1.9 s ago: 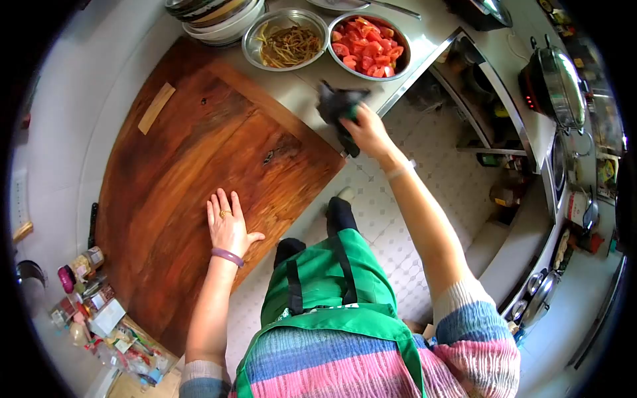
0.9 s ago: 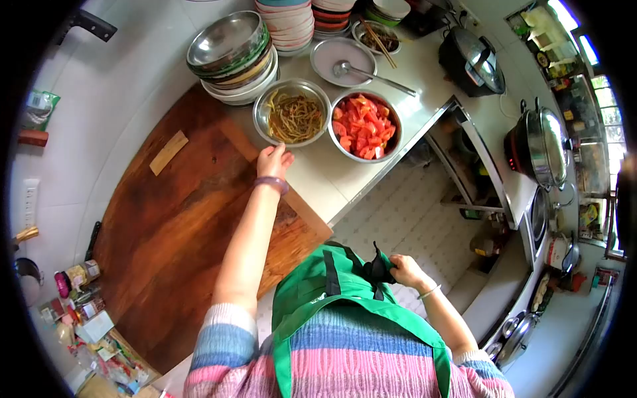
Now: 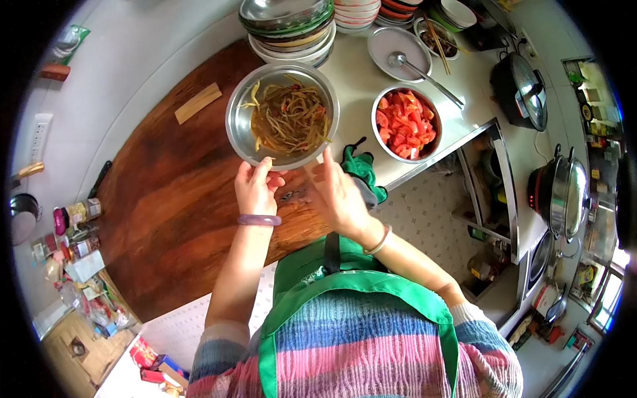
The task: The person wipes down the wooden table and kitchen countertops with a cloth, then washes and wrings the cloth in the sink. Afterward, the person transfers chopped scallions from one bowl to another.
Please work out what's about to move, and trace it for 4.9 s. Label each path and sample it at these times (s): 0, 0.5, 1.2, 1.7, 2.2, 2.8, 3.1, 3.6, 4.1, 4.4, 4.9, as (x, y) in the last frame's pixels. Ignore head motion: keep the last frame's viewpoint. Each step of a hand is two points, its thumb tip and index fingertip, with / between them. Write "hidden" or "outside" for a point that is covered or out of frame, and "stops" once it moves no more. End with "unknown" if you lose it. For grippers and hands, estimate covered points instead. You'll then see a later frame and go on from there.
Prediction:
green and dark gray cloth: (361, 173) (361, 173) (361, 173) (361, 173) (361, 173) (361, 173) (335, 154) (332, 143) (434, 202) (476, 145) (435, 99)
steel bowl of cooked vegetable strips: (283, 115) (261, 119) (256, 131) (258, 167) (220, 145) (189, 124) (173, 113) (173, 103) stops
steel bowl of chopped tomatoes: (406, 123) (406, 123) (406, 123) (406, 123) (406, 123) (406, 123) (406, 123) (406, 123) (406, 123) (406, 124) (366, 141)
left hand: (269, 157)/(267, 155) (259, 161)/(256, 156) (238, 172)/(237, 167) (228, 196)/(230, 189) (202, 182)/(201, 176) (179, 162)/(175, 158) (168, 147)/(166, 145) (159, 143)/(174, 146) (373, 140)/(368, 129) (381, 138)/(379, 126) (331, 161)/(330, 146)
right hand: (314, 192)/(331, 149) (284, 162)/(319, 123) (316, 159)/(275, 156) (306, 117)/(277, 79) (359, 300)/(254, 294) (342, 170)/(334, 140) (345, 160)/(336, 136) (338, 167)/(325, 148) (443, 209)/(442, 198) (483, 156)/(491, 138) (423, 109)/(427, 95)

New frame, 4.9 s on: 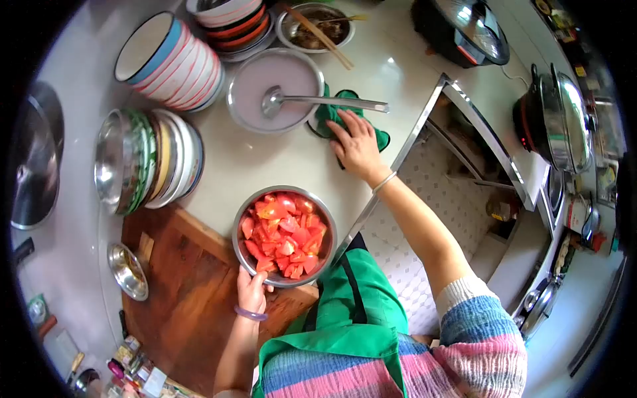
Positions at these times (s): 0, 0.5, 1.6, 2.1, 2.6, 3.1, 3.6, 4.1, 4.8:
green and dark gray cloth: (344, 121) (227, 134) (418, 78) (418, 54) (437, 64) (428, 50) (418, 48) (424, 50) (407, 63)
steel bowl of chopped tomatoes: (285, 236) (241, 267) (263, 205) (262, 206) (262, 205) (263, 202) (260, 205) (262, 201) (260, 209)
left hand: (264, 273)/(256, 255) (236, 305)/(226, 290) (252, 246)/(243, 232) (248, 246)/(249, 240) (251, 243)/(246, 233) (253, 242)/(249, 232) (250, 247)/(252, 241) (254, 252)/(253, 237) (251, 253)/(253, 244)
right hand: (336, 143)/(332, 123) (221, 159)/(210, 144) (417, 99)/(418, 84) (400, 68)/(407, 52) (432, 68)/(439, 55) (432, 68)/(431, 52) (422, 64)/(422, 47) (432, 68)/(429, 50) (429, 93)/(415, 77)

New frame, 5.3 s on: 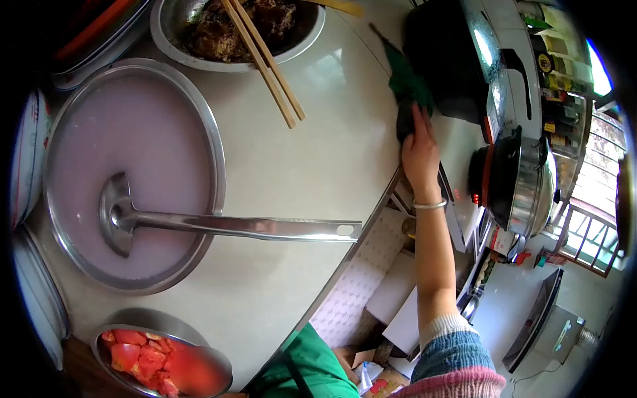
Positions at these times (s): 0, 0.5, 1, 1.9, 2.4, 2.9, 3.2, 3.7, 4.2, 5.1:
green and dark gray cloth: (408, 90) (413, 86) (409, 84) (327, 381) (388, 155) (317, 367) (457, 280) (476, 114) (465, 221) (493, 178)
left hand: (174, 395)/(170, 387) (169, 392)/(169, 384) outside/(165, 382) outside/(177, 394) outside outside/(264, 393) (301, 385)/(295, 374) (363, 341)/(350, 331) (384, 315)/(377, 306) (420, 294)/(417, 294)
right hand: (414, 136)/(417, 105) (414, 124)/(423, 99) (404, 124)/(406, 95) (358, 364)/(344, 364) (395, 170)/(401, 142) (335, 362)/(325, 360) (461, 280)/(467, 263) (472, 106)/(477, 101) (461, 224)/(469, 213) (492, 178)/(496, 174)

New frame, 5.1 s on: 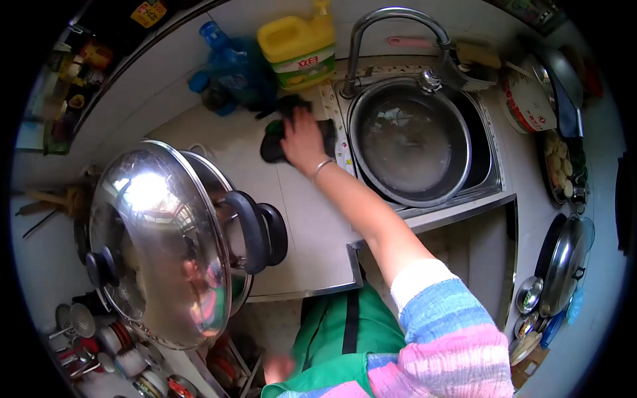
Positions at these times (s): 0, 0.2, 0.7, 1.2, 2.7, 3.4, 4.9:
green and dark gray cloth: (289, 131) (311, 143) (376, 239) (498, 201) (533, 205) (495, 163) (441, 135)
left hand: (280, 360)/(281, 359) (288, 354)/(287, 349) (289, 334)/(290, 331) (345, 304)/(344, 301) (387, 271)/(385, 264) (400, 244)/(394, 235) (413, 134)/(404, 117)
right hand: (284, 140)/(288, 118) (310, 159)/(319, 136) (392, 251)/(386, 247) (506, 208)/(504, 204) (534, 209)/(538, 203) (501, 161)/(494, 151) (455, 131)/(446, 127)

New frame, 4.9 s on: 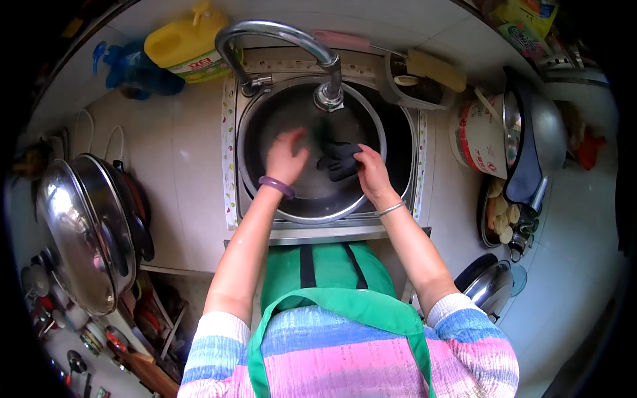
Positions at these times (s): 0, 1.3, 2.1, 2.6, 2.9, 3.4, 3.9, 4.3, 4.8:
green and dark gray cloth: (336, 157) (315, 160) (328, 153) (336, 128) (317, 139) (294, 138) (293, 135) (294, 132) (303, 145)
left hand: (302, 150)/(299, 129) (300, 165)/(310, 133) (273, 129)/(278, 113) (272, 150)/(276, 127) (271, 129)/(278, 106) (281, 136)/(269, 130) (280, 134)/(292, 128) (293, 157)/(294, 143) (297, 149)/(293, 148)
right hand: (355, 156)/(348, 149) (336, 164)/(332, 151) (370, 139)/(361, 108) (384, 110)/(388, 95) (358, 159)/(367, 133) (318, 143)/(307, 129) (278, 149)/(279, 142) (317, 135)/(315, 125) (321, 139)/(316, 127)

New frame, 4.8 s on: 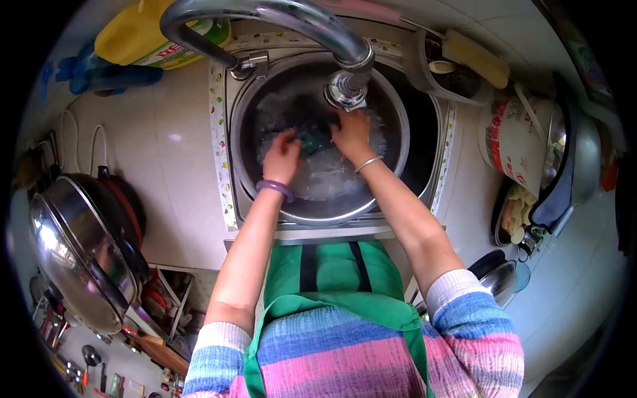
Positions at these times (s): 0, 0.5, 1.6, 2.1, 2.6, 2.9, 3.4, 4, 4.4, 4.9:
green and dark gray cloth: (311, 134) (301, 138) (287, 143) (294, 124) (293, 138) (292, 132) (299, 119) (311, 137) (324, 135) (346, 165)
left hand: (303, 142)/(298, 138) (282, 121)/(294, 125) (274, 117)/(299, 115) (259, 111)/(260, 111) (277, 105)/(300, 108) (278, 119)/(289, 121) (279, 121)/(272, 114) (261, 78)/(275, 78) (273, 84)/(287, 89) (333, 160)/(357, 161)
right hand: (332, 128)/(326, 112) (277, 151)/(281, 146) (270, 170)/(268, 162) (321, 109)/(324, 103) (273, 177)/(273, 164) (277, 142)/(278, 149) (330, 115)/(331, 100) (337, 123)/(335, 114) (339, 123)/(344, 106) (381, 150)/(367, 141)

